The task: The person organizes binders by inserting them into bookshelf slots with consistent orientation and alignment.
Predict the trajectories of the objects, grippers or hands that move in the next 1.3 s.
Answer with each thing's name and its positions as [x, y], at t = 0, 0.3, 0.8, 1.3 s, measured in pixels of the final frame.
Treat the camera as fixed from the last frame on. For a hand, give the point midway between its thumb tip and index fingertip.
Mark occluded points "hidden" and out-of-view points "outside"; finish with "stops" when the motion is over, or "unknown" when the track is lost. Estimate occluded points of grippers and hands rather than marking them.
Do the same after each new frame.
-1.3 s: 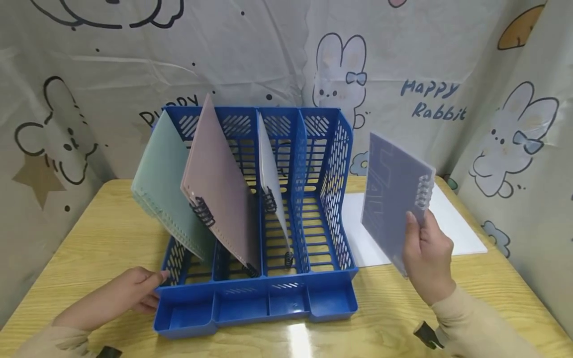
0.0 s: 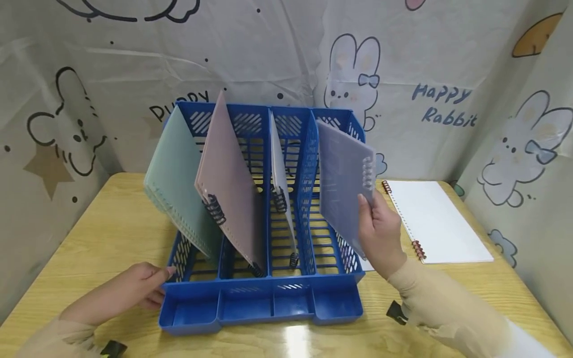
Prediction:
translucent lavender notebook with white rings: [345, 186] [339, 186] [330, 193] [330, 199]
right hand: [351, 190] [343, 185] [326, 193] [325, 206]

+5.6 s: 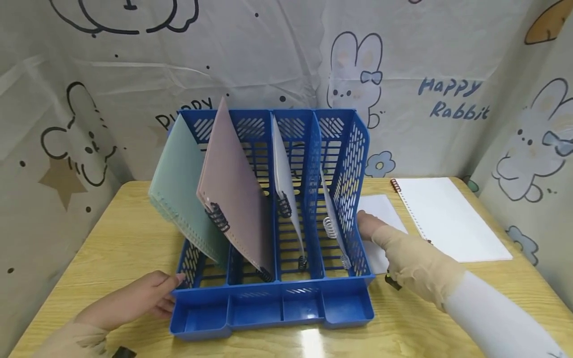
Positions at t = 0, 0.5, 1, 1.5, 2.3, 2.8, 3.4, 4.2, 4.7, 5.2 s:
purple notebook with yellow lettering: [381, 221] [384, 218] [386, 215] [380, 210] [391, 193] [390, 203] [386, 211] [425, 215] [415, 203] [401, 188]

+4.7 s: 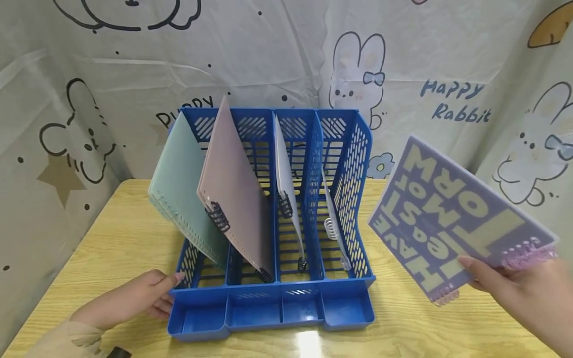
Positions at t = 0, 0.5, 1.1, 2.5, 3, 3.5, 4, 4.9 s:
purple notebook with yellow lettering: [415, 206] [403, 191] [347, 195] [333, 211] [332, 212] stops

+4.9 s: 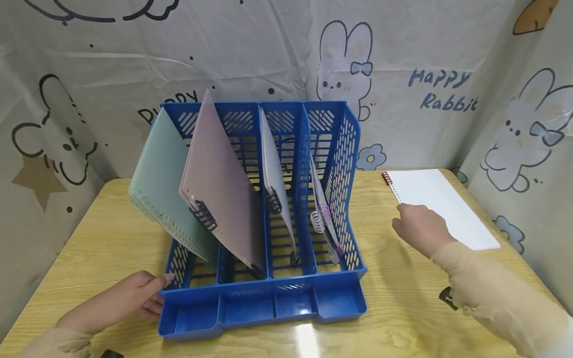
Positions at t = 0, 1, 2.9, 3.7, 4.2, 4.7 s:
white notebook with red rings: [440, 208] [440, 208] [440, 206] [446, 207] [449, 200] [436, 174]
right hand: [390, 222] [398, 221] [399, 212] [415, 219] [436, 219] [445, 205]

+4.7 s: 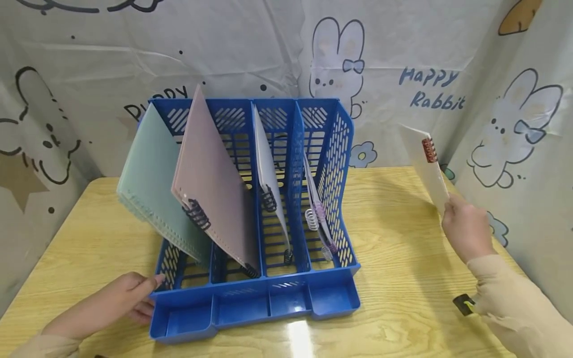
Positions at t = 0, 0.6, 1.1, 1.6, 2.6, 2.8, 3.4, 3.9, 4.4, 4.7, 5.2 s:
white notebook with red rings: [428, 171] [423, 178] [437, 169] [457, 201] [391, 200] [343, 199] [297, 190] [280, 174] [269, 177] [264, 186] [267, 196]
right hand: [435, 201] [430, 210] [438, 221] [461, 253] [411, 270] [373, 254] [317, 215] [299, 199] [278, 202] [272, 210] [272, 230]

